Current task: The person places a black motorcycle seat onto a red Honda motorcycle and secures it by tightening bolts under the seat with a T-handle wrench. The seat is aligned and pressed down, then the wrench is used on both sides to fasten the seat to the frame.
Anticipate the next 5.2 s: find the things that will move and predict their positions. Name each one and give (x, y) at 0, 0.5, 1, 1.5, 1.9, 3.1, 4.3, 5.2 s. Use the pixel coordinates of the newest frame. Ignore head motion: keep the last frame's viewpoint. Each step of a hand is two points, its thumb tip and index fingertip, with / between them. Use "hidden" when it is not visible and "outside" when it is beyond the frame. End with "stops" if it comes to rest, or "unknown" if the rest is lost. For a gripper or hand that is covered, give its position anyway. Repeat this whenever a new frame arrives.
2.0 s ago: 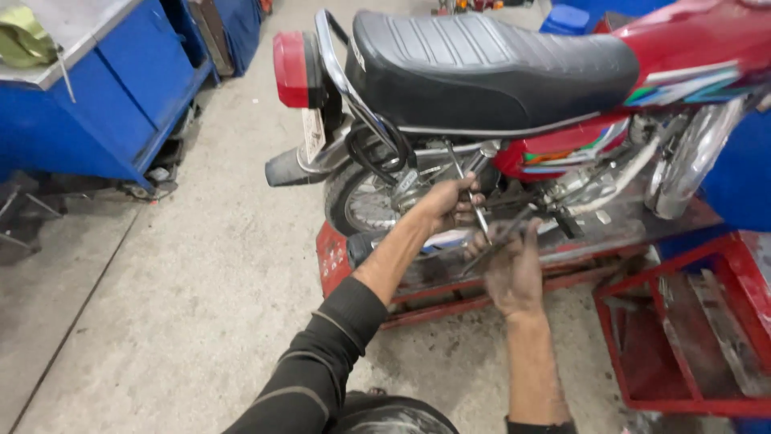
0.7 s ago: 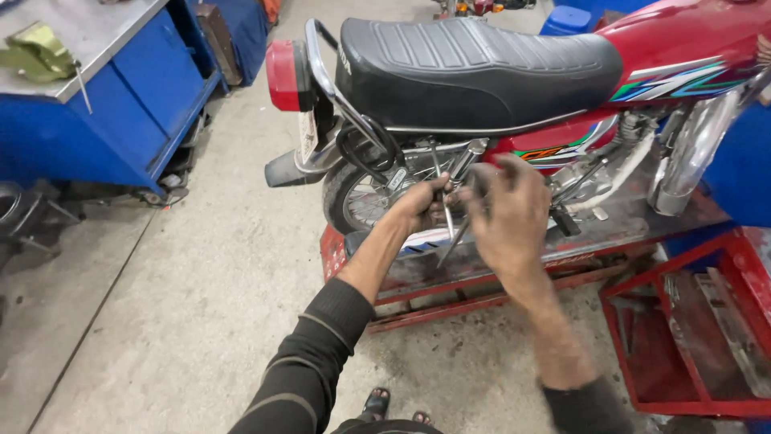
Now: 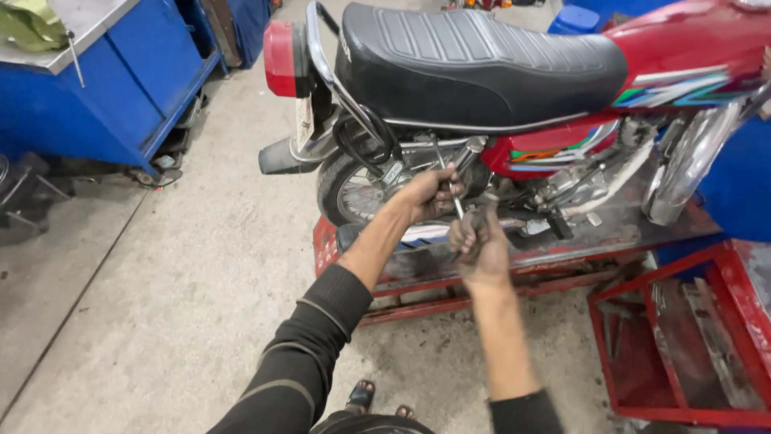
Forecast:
left hand: (453, 161)/(458, 176) (454, 167)/(457, 181) (450, 164)/(452, 178) (449, 166)/(453, 180) (430, 185)/(454, 199) (508, 154)/(501, 164) (396, 204)/(414, 219) (402, 208)/(433, 232)
right hand: (491, 197)/(470, 240) (442, 243)/(448, 223) (452, 211)/(454, 243) (440, 235)/(449, 199) (455, 189)/(449, 185) (426, 210)/(418, 198) (445, 214)/(450, 207) (539, 205)/(531, 205)

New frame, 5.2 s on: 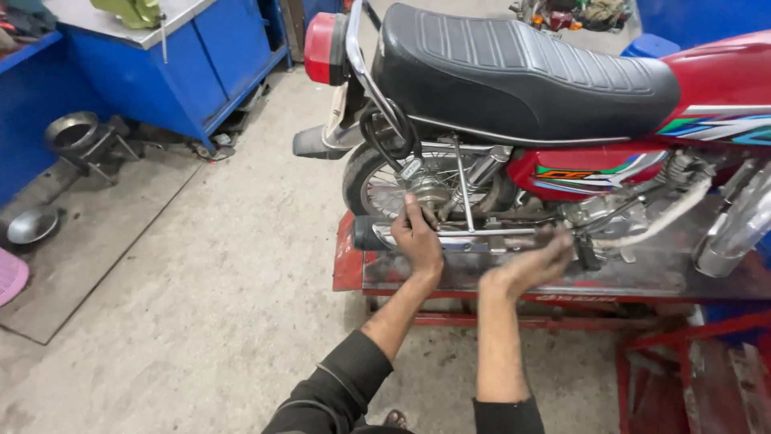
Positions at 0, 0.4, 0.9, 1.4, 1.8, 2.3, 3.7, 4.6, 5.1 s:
left hand: (405, 197)/(432, 226) (424, 185)/(447, 207) (483, 198)/(482, 188) (398, 213)/(412, 221) (395, 210)/(406, 223) (558, 231)/(541, 235) (470, 214)/(479, 214) (413, 227)/(426, 226) (408, 213)/(413, 228)
right hand: (542, 214)/(536, 215) (449, 207)/(457, 190) (458, 204)/(440, 185) (480, 188)/(504, 160) (461, 211)/(469, 196) (446, 206)/(447, 216) (450, 188)/(444, 190) (469, 189)/(488, 172) (461, 206)/(467, 190)

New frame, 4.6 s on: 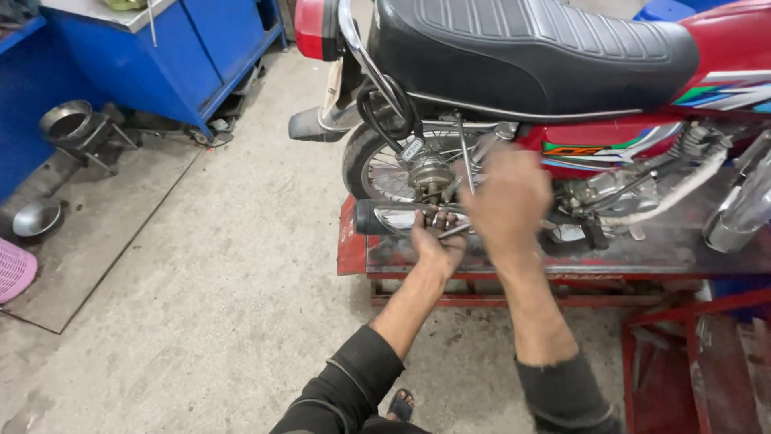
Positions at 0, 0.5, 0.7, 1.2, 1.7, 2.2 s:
metal T-handle wrench: (469, 176) (470, 167) (471, 172) (465, 174) (470, 215) (427, 247)
left hand: (419, 212)/(433, 211) (414, 199)/(420, 215) (399, 173)/(413, 200) (418, 147)/(435, 185) (433, 196)/(437, 208) (428, 227)/(432, 232)
right hand: (478, 173)/(498, 154) (469, 190)/(476, 173) (465, 185)/(470, 181) (461, 184)/(460, 171) (461, 232)/(464, 217) (424, 272)/(424, 262)

